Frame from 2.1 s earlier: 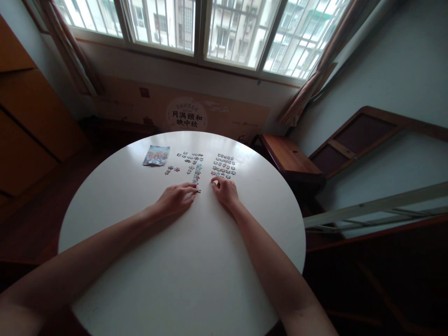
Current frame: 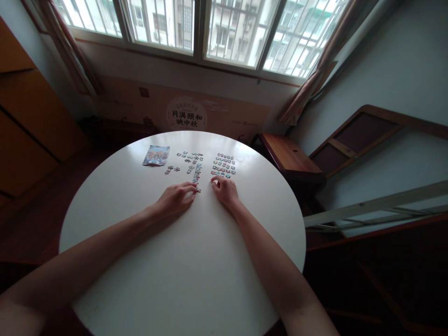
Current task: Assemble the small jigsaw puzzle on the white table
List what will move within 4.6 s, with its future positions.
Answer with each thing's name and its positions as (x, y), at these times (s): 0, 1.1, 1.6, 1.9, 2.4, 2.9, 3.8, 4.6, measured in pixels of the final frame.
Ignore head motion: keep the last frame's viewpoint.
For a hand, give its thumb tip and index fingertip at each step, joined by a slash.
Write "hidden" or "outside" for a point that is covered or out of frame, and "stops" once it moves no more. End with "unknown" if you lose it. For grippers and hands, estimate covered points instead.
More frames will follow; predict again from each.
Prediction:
small dark jigsaw piece: (187, 161) (187, 161) (187, 161) (187, 161) (187, 161) (187, 161) (186, 160) (195, 166)
left hand: (194, 196)/(199, 194) (193, 194)/(197, 190) (192, 192)/(195, 184) (192, 192)/(195, 188) (192, 193)/(195, 189) (185, 177)/(186, 168) (185, 165)/(186, 164) (196, 169)/(194, 167)

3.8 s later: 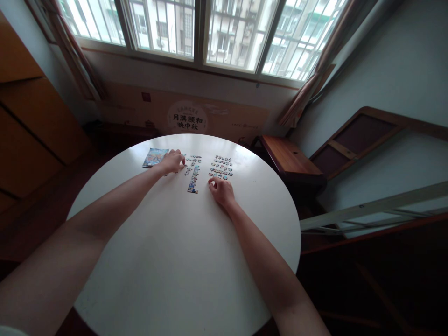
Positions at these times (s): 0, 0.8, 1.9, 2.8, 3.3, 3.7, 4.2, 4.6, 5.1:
small dark jigsaw piece: (184, 162) (192, 168) (200, 186) (198, 192) stops
left hand: (184, 167)/(185, 166) (193, 171)/(192, 168) (188, 192)/(195, 190) (191, 195)/(196, 193) (191, 195)/(196, 193) (189, 193)/(196, 189) (191, 195)/(197, 192) (191, 195)/(197, 193) (189, 193)/(196, 189)
right hand: (211, 184)/(208, 184) (210, 181)/(206, 179) (204, 187)/(201, 186) (202, 191)/(200, 192) (200, 190)/(200, 192) (215, 183)/(214, 184) stops

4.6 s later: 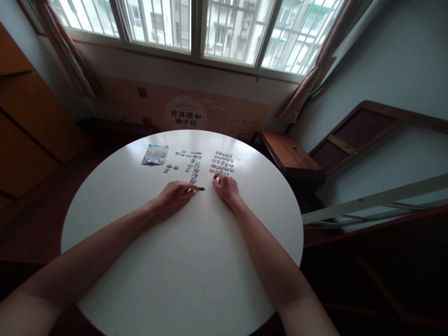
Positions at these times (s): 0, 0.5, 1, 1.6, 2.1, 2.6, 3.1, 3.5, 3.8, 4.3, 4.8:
left hand: (193, 192)/(199, 190) (190, 190)/(197, 185) (192, 192)/(199, 187) (192, 191)/(199, 186) (193, 192)/(199, 190) (193, 192)/(199, 190) (189, 185)/(191, 183) (186, 186)/(189, 187) (187, 187)/(189, 188) (186, 186)/(190, 185) (185, 187)/(189, 185)

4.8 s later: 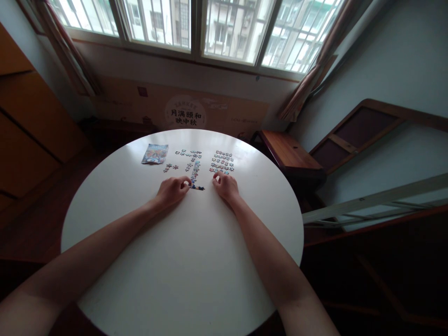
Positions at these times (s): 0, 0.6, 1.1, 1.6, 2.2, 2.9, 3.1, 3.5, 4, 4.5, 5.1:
left hand: (185, 186)/(189, 184) (186, 186)/(189, 185) (190, 189)/(192, 183) (189, 187)/(191, 184) (190, 186)/(191, 184) (190, 187)/(192, 184) (190, 187)/(192, 185) (190, 186)/(192, 184) (190, 187)/(192, 185) (190, 186)/(191, 185) (183, 165)/(185, 161)

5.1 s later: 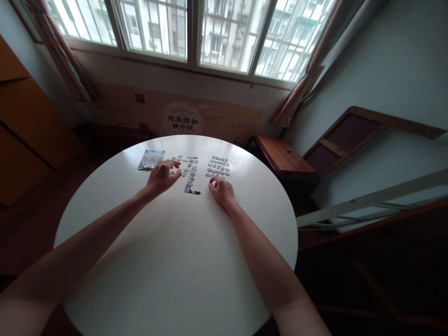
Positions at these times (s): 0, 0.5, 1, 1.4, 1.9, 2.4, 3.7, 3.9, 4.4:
small dark jigsaw piece: (174, 159) (174, 159) (173, 160) (174, 162) (195, 175) (192, 181) (203, 193) stops
left hand: (180, 170)/(181, 167) (169, 159)/(174, 156) (172, 163)/(172, 162) (175, 164)/(173, 162) (197, 173)/(194, 173) (194, 182)/(192, 182) (192, 196)/(197, 193) stops
right hand: (211, 185)/(210, 184) (211, 184)/(210, 183) (211, 184)/(210, 183) (212, 184)/(210, 183) (212, 184)/(211, 183) (210, 180)/(207, 180) (205, 195)/(202, 195) stops

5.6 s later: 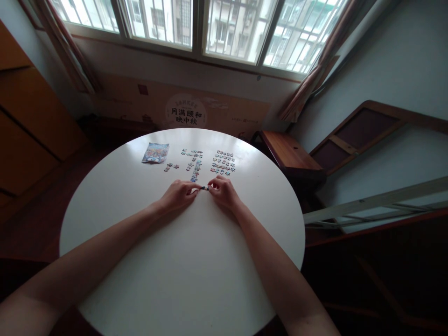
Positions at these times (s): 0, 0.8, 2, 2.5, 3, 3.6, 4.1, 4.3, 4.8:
right hand: (210, 186)/(207, 188) (210, 186)/(208, 187) (220, 180)/(221, 185) (221, 181)/(221, 185) (220, 181)/(221, 185) (220, 181)/(221, 185) (220, 181)/(221, 185) (220, 181)/(221, 185) (221, 179)/(220, 180)

